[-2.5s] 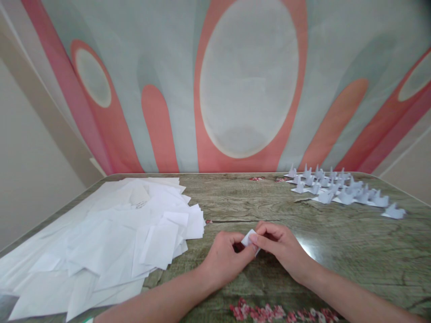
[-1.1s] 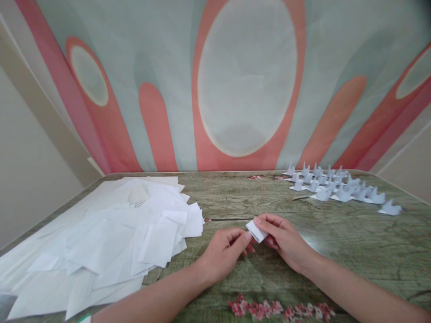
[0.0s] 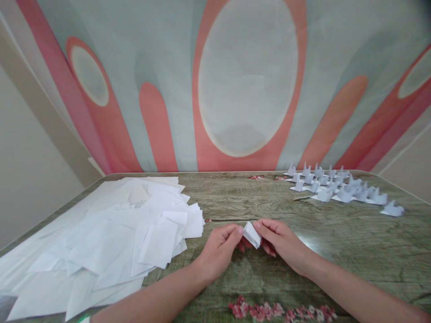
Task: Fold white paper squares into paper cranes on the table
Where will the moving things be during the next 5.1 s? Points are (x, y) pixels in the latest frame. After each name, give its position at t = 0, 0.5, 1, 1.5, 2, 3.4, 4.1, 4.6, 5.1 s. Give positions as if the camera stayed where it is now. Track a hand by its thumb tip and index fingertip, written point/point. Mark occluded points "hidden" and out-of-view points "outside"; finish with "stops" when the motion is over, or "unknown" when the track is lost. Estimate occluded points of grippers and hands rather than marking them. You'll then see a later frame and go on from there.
left hand: (244, 228)/(250, 247) (251, 238)/(250, 246) (252, 238)/(248, 249) (251, 241)/(250, 249) (245, 234)/(243, 240) (248, 235)/(250, 249) (254, 245)/(246, 222) (245, 232)/(240, 220) (244, 232)/(243, 226)
right hand: (254, 224)/(257, 241) (252, 226)/(257, 244) (249, 231)/(255, 248) (250, 228)/(254, 245) (255, 240)/(250, 233) (256, 229)/(254, 234) (263, 234)/(256, 236) (265, 231)/(255, 223) (264, 231)/(254, 226)

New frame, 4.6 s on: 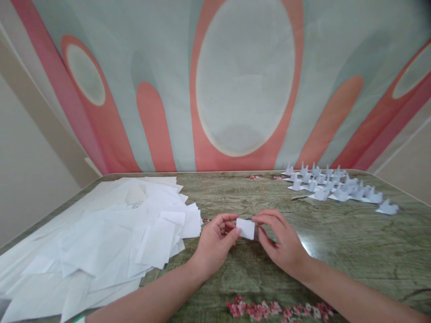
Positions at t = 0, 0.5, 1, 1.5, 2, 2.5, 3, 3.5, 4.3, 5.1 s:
left hand: (242, 231)/(238, 220) (242, 232)/(241, 225) (238, 235)/(243, 234) (248, 243)/(245, 229) (244, 246)/(246, 238) (242, 245)/(245, 241) (242, 245)/(243, 242) (240, 247)/(242, 245) (242, 238)/(243, 241) (242, 245)/(240, 245)
right hand: (262, 230)/(253, 222) (261, 230)/(252, 226) (255, 236)/(251, 235) (256, 234)/(255, 239) (253, 238)/(255, 243) (251, 244)/(253, 246) (257, 237)/(251, 239) (259, 237)/(250, 239) (253, 239)/(253, 242) (258, 236)/(254, 238)

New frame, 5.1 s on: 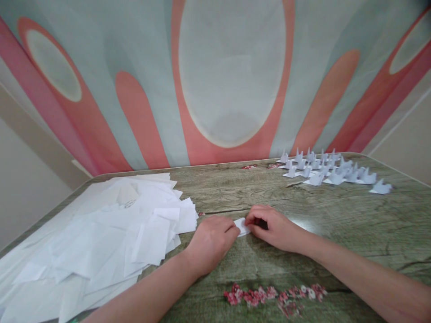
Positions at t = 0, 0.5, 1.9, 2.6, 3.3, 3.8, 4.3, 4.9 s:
left hand: (236, 236)/(235, 237) (237, 239)/(237, 238) (237, 235)/(240, 235) (233, 234)/(237, 237) (234, 236)/(240, 237) (236, 229)/(238, 220) (236, 226)/(236, 219) (239, 229)/(243, 228)
right hand: (252, 226)/(248, 229) (250, 221)/(249, 222) (248, 226)/(246, 226) (247, 227)/(247, 224) (246, 222)/(243, 218) (247, 222)/(245, 220) (247, 226)/(248, 228) (247, 228)/(246, 233)

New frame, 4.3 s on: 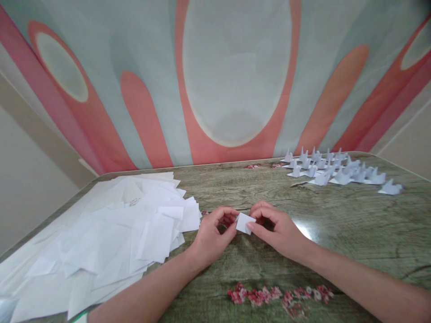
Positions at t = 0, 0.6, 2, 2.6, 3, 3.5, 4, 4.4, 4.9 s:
left hand: (240, 225)/(239, 218) (243, 228)/(247, 227) (242, 225)/(241, 218) (242, 229)/(243, 212) (243, 230)/(244, 212) (242, 225)/(245, 215) (242, 228)/(240, 217) (235, 217)/(237, 216) (235, 215)/(234, 217)
right hand: (251, 225)/(252, 227) (251, 227)/(250, 232) (253, 220)/(257, 236) (252, 227)/(251, 223) (251, 227)/(251, 221) (252, 226)/(251, 222) (253, 218)/(253, 226) (255, 219)/(257, 227) (259, 212)/(262, 220)

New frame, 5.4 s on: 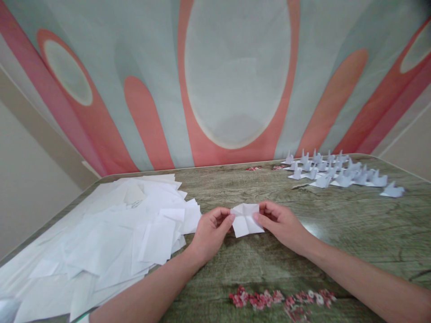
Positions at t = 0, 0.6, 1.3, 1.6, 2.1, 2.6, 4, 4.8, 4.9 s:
small folded white paper square: (246, 219) (246, 219) (246, 228) (245, 227) (246, 232) (244, 234) (248, 234) stops
left hand: (236, 217)/(235, 220) (236, 218)/(233, 216) (241, 230)/(248, 225) (232, 228)/(246, 223) (241, 230)/(246, 225) (237, 221)/(229, 211) (245, 239)/(244, 231) (241, 228)/(239, 233) (241, 228)/(240, 233)
right hand: (255, 216)/(256, 218) (254, 215)/(255, 219) (257, 222)/(249, 225) (260, 221)/(250, 225) (253, 226)/(253, 225) (247, 239)/(251, 242) (253, 231)/(254, 234) (254, 227)/(255, 234) (254, 227)/(255, 234)

